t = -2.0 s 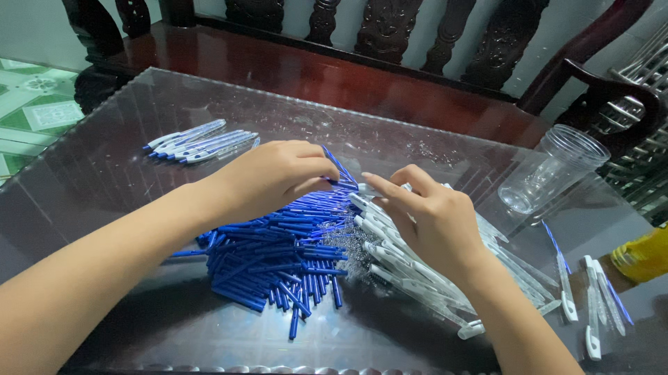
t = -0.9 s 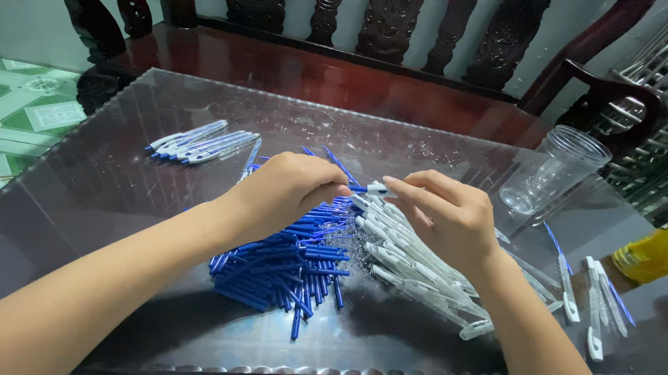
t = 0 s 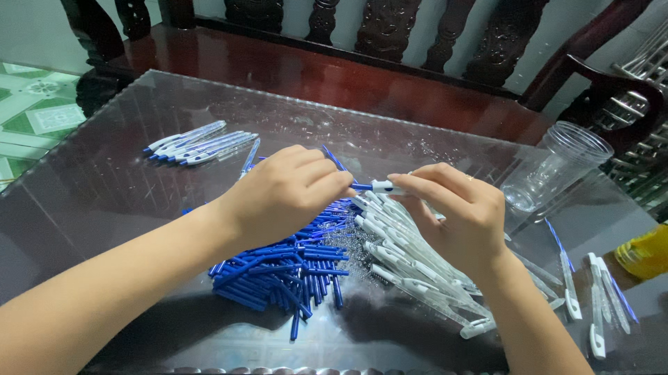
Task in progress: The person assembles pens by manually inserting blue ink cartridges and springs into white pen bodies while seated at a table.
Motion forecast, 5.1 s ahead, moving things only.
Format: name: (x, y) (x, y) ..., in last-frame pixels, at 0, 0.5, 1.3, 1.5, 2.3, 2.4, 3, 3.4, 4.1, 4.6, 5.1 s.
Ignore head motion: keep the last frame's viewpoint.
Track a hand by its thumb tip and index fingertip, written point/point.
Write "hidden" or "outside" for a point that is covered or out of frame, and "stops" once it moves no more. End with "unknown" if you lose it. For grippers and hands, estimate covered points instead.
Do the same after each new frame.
white and clear pen body: (402, 191) (399, 187) (394, 202) (392, 195) (393, 196) (393, 196) (394, 197) (392, 196) (382, 203) (376, 207) (377, 198)
blue pen plunger tube: (359, 186) (346, 197) (341, 202) (341, 203) (346, 196) (347, 196) (354, 194) (357, 192) (348, 212) hidden hidden
left hand: (350, 183)/(345, 181) (330, 196)/(320, 203) (324, 203)/(314, 213) (320, 205)/(313, 213) (330, 198)/(324, 203) (331, 201)/(325, 203) (345, 196)/(341, 199) (349, 198)/(344, 190) (343, 219)/(349, 223) (343, 211)/(339, 224) (335, 200)/(344, 215)
right hand: (395, 186)/(387, 181) (413, 190)/(380, 184) (398, 216)/(367, 185) (399, 211)/(382, 190) (408, 208)/(365, 193) (410, 210)/(365, 194) (403, 193)/(384, 194) (390, 197)/(387, 191) (400, 204)/(352, 203) (383, 205)/(367, 202) (382, 199)/(371, 193)

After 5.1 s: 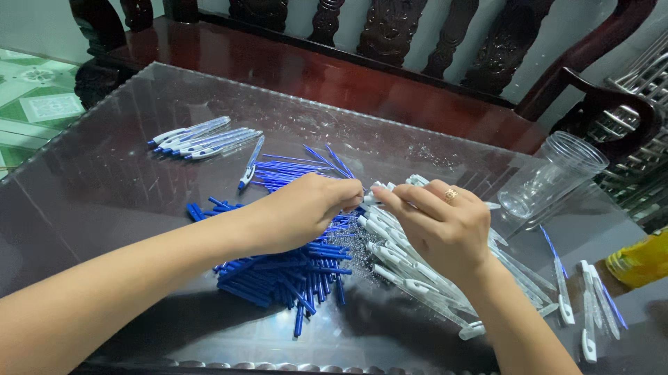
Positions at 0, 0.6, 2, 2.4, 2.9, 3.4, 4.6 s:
white and clear pen body: (386, 198) (398, 200) (397, 201) (418, 193) (407, 192) (405, 196) (407, 201)
blue pen plunger tube: hidden (375, 196) (364, 198) (371, 188) (364, 186) (366, 191) hidden
left hand: (344, 199)/(352, 214) (349, 187)/(358, 191) (342, 197)/(352, 204) (346, 189)/(345, 182) (347, 188)/(344, 187) (356, 193)/(347, 193) (366, 201)/(349, 203)
right hand: (392, 200)/(380, 193) (400, 204)/(399, 195) (397, 205)/(388, 192) (408, 199)/(403, 182) (405, 200)/(395, 188) (405, 204)/(394, 189) (398, 206)/(392, 198)

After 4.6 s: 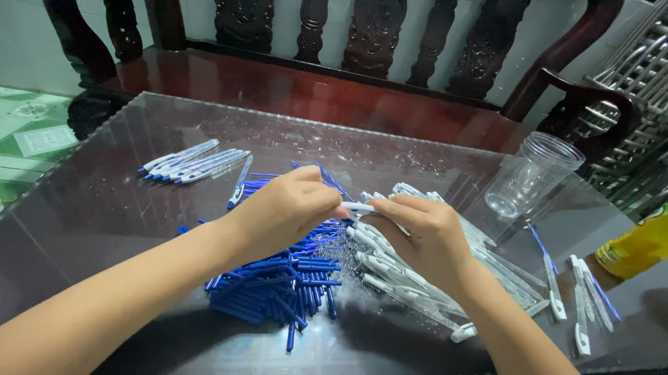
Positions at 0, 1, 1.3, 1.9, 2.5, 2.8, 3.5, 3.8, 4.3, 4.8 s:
white and clear pen body: (376, 209) (363, 183) (365, 184) (363, 184) (232, 130) (206, 164) (194, 165) stops
blue pen plunger tube: hidden (303, 176) (303, 178) (301, 181) hidden hidden (149, 177) stops
white and clear pen body: hidden hidden hidden hidden hidden hidden (406, 207) (408, 209) (372, 205) (376, 213)
left hand: (343, 211)/(328, 214) (304, 177)/(296, 174) (305, 181)/(296, 178) (304, 184)/(295, 179) (198, 150)/(194, 149) (170, 179)/(160, 182) (321, 241)/(318, 240) (328, 225)/(328, 226) (338, 202)/(345, 202) (345, 209)/(353, 206)
right hand: (373, 214)/(367, 207) (403, 201)/(400, 181) (405, 198)/(402, 183) (401, 193)/(398, 177) (400, 208)/(401, 185) (395, 220)/(393, 205) (393, 215)/(393, 201) (389, 213)/(393, 206) (370, 204)/(350, 197) (365, 215)/(351, 196)

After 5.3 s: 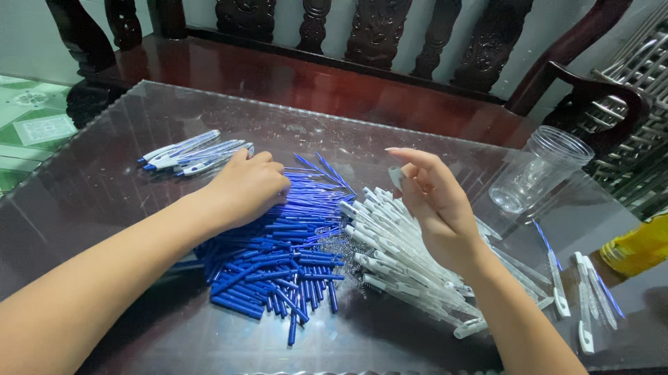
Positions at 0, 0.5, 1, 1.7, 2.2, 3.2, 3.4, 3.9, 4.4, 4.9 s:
white and clear pen body: (402, 182) (395, 207) (398, 213) (395, 217) (393, 217) (408, 194) (405, 196) (408, 193) (400, 200) (371, 213)
thin blue ink cartridge: hidden hidden hidden (336, 208) (336, 207) (337, 169) (345, 178) (345, 174) (362, 186) (368, 212)
left hand: (280, 201)/(277, 193) (284, 181)/(279, 190) (295, 217)/(303, 197) (310, 207)/(307, 200) (312, 208)/(311, 201) (305, 160)/(313, 162) (313, 170)/(321, 171) (308, 163)/(315, 166) (327, 178)/(339, 178) (343, 223)/(370, 182)
right hand: (407, 182)/(392, 148) (370, 205)/(366, 183) (392, 215)/(386, 209) (385, 221)/(374, 214) (382, 218)/(374, 216) (391, 195)/(375, 174) (390, 197)/(375, 175) (392, 194)/(380, 173) (383, 196)/(377, 177) (364, 214)/(364, 202)

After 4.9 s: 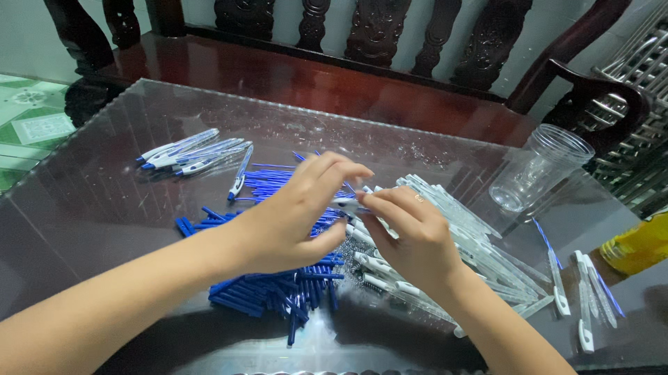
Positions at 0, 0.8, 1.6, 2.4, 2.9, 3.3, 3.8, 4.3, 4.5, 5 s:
white and clear pen body: (371, 211) (390, 172) (382, 179) (374, 178) (373, 180) (237, 121) (207, 160) (200, 163) stops
thin blue ink cartridge: (367, 210) (389, 172) (382, 180) (376, 181) (374, 182) (240, 120) hidden hidden hidden hidden
blue pen plunger tube: hidden (323, 163) (328, 173) (321, 172) hidden hidden hidden (161, 187) stops
white and clear pen body: hidden hidden hidden hidden hidden hidden (443, 202) (419, 173) (407, 189) (382, 221)
left hand: (342, 222)/(369, 181) (316, 161)/(308, 160) (328, 170)/(312, 192) (323, 156)/(301, 194) (322, 149)/(320, 187) (193, 144)/(207, 143) (195, 163)/(170, 157) (325, 234)/(329, 236) (319, 229)/(324, 234) (328, 231)/(324, 225)
right hand: (363, 213)/(363, 201) (400, 193)/(408, 169) (400, 182)/(403, 171) (401, 181)/(399, 177) (400, 182)/(398, 178) (409, 188)/(416, 162) (424, 202)/(429, 207) (422, 169)/(411, 160) (390, 184)/(383, 178) (363, 226)/(354, 222)

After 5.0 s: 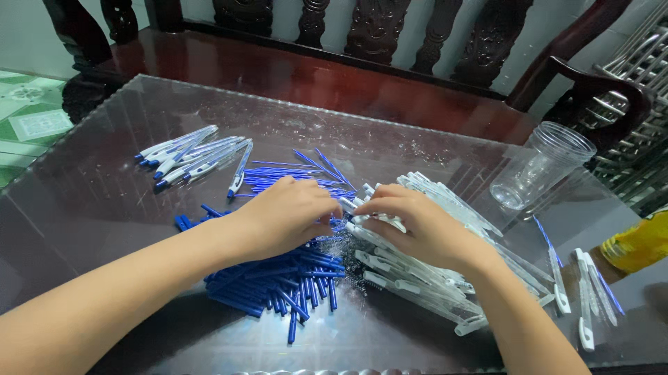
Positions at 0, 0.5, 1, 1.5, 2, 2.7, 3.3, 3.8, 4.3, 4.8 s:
white and clear pen body: (384, 220) (381, 223) (382, 218) (395, 197) (393, 202) (388, 203) (367, 217) (380, 210) (383, 204) (377, 210)
thin blue ink cartridge: hidden hidden hidden hidden (301, 179) (336, 188) hidden hidden hidden hidden
blue pen plunger tube: hidden hidden hidden hidden hidden hidden hidden (290, 214) (300, 195) (335, 201)
left hand: (329, 230)/(326, 224) (328, 222)/(324, 222) (339, 214)/(337, 215) (278, 190)/(277, 179) (271, 187)/(271, 181) (304, 181)/(301, 182) (337, 214)/(332, 192) (280, 215)/(277, 213) (292, 194)/(290, 192) (320, 202)/(323, 208)
right hand: (366, 224)/(356, 220) (364, 227)/(352, 223) (364, 217)/(355, 217) (398, 186)/(375, 173) (376, 196)/(363, 187) (376, 201)/(360, 196) (363, 216)/(341, 209) (371, 207)/(359, 204) (375, 204)/(359, 200) (364, 212)/(351, 200)

